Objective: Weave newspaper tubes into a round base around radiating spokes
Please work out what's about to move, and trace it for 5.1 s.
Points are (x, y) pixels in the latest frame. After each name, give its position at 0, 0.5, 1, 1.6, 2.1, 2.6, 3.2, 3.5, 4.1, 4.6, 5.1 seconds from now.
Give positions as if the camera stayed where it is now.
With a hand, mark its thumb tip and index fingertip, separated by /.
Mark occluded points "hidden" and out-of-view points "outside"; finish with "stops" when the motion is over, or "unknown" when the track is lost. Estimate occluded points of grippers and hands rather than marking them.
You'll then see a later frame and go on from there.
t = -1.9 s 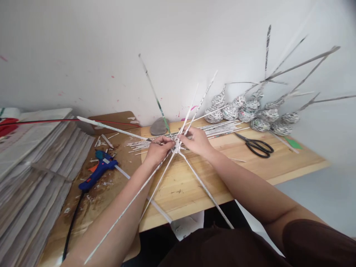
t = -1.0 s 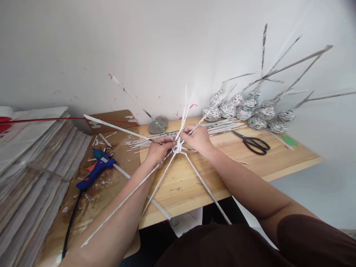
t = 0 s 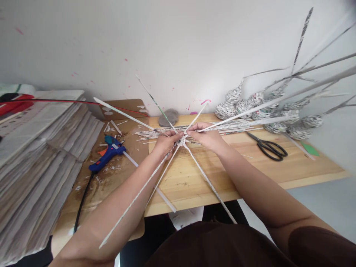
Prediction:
left hand: (187, 132)/(182, 133) (186, 133)/(181, 135) (187, 135)/(182, 137) (185, 138)/(183, 133) (180, 137)/(178, 133) (182, 135)/(178, 134) (186, 131)/(180, 127) (184, 129)/(179, 129) (184, 130)/(177, 132) (188, 136)/(181, 140) (189, 140)/(186, 136)
right hand: (187, 132)/(188, 134) (189, 133)/(185, 130) (190, 132)/(189, 125) (189, 136)/(186, 138) (190, 137)/(182, 138) (188, 140)/(182, 141) (184, 134)/(185, 130) (184, 134)/(186, 133) (185, 137)/(186, 140) (186, 138)/(187, 143) (187, 135)/(188, 139)

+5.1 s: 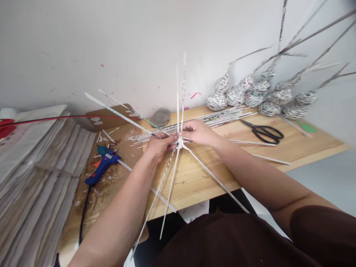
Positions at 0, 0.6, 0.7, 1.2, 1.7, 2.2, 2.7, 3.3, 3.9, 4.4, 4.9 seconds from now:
left hand: (181, 138)/(178, 135) (182, 138)/(178, 136) (182, 138)/(178, 136) (182, 138)/(176, 133) (182, 138)/(178, 130) (177, 140)/(179, 132) (181, 143)/(177, 143) (182, 142)/(178, 143) (184, 142)/(179, 143) (182, 139)/(177, 139) (182, 137)/(176, 136)
right hand: (178, 134)/(181, 137) (177, 131)/(180, 135) (177, 131)/(182, 137) (180, 138)/(185, 138) (181, 138)/(185, 138) (180, 138)/(182, 139) (185, 141)/(183, 141) (184, 141)/(182, 138) (185, 144)/(182, 139) (180, 134)/(180, 133) (177, 129)/(181, 123)

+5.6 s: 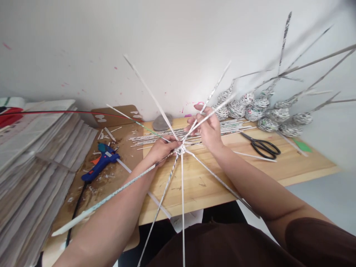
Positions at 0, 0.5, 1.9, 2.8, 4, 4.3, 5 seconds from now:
woven newspaper base with radiating spokes: (181, 148) (178, 148) (170, 141) (170, 144) (174, 148) (174, 147) (173, 145)
left hand: (185, 143)/(180, 143) (183, 143)/(177, 143) (174, 133)/(170, 136) (174, 138)/(170, 138) (181, 142)/(176, 137) (180, 141)/(176, 138) (179, 136)/(170, 134)
right hand: (198, 112)/(194, 106) (181, 144)/(178, 140) (185, 122)/(187, 135) (184, 147)/(179, 145) (179, 142)/(178, 145) (180, 144)/(181, 147) (177, 141)/(179, 142)

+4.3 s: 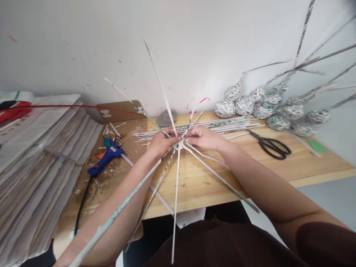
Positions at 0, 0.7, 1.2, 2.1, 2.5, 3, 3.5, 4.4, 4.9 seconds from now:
woven newspaper base with radiating spokes: (179, 144) (177, 141) (180, 140) (179, 135) (179, 127) (170, 131) stops
left hand: (185, 138)/(180, 135) (184, 133)/(175, 130) (184, 133)/(179, 133) (180, 126)/(177, 134) (180, 139)/(182, 127) (175, 125)/(171, 125) (174, 125)/(170, 125) (176, 127)/(171, 125) (175, 127)/(171, 124)
right hand: (184, 141)/(185, 144) (182, 138)/(183, 139) (181, 131)/(186, 138) (174, 124)/(181, 125) (175, 118)/(181, 119) (167, 119)/(172, 123) (171, 125)/(171, 123) (174, 120)/(175, 121) (178, 129)/(176, 126)

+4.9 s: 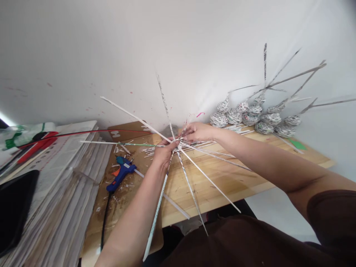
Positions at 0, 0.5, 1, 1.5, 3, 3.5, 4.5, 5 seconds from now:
left hand: (182, 141)/(177, 138) (187, 146)/(181, 142) (187, 148)/(182, 145) (185, 147)/(180, 143) (183, 143)/(179, 143) (184, 142)/(179, 142) (186, 144)/(181, 141) (183, 141)/(181, 141)
right hand: (184, 142)/(182, 140) (191, 143)/(194, 142) (190, 148)/(192, 143) (196, 140)/(191, 143) (188, 150)/(181, 150) (192, 149)/(187, 148) (193, 146)/(189, 146) (186, 148)/(187, 147)

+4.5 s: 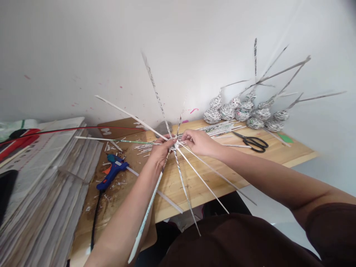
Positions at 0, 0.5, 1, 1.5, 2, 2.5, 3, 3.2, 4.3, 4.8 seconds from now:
woven newspaper base with radiating spokes: (175, 144) (174, 143) (180, 134) (178, 142) (176, 141) (175, 141) (176, 143) (176, 143) (177, 145) (179, 145)
left hand: (179, 139)/(174, 136) (176, 137)/(174, 137) (177, 143)/(176, 129) (178, 135)/(176, 136) (177, 135)/(173, 136) (175, 135)/(172, 136) (178, 137)/(173, 138) (178, 137)/(173, 138) (181, 139)/(175, 139) (182, 140)/(176, 139)
right hand: (186, 141)/(182, 141) (180, 144)/(181, 143) (185, 134)/(183, 133) (181, 137)/(178, 137) (184, 132)/(179, 133) (180, 133)/(183, 132) (184, 133)/(185, 135) (184, 133)/(186, 136) (183, 141)/(181, 135) (182, 139)/(181, 142)

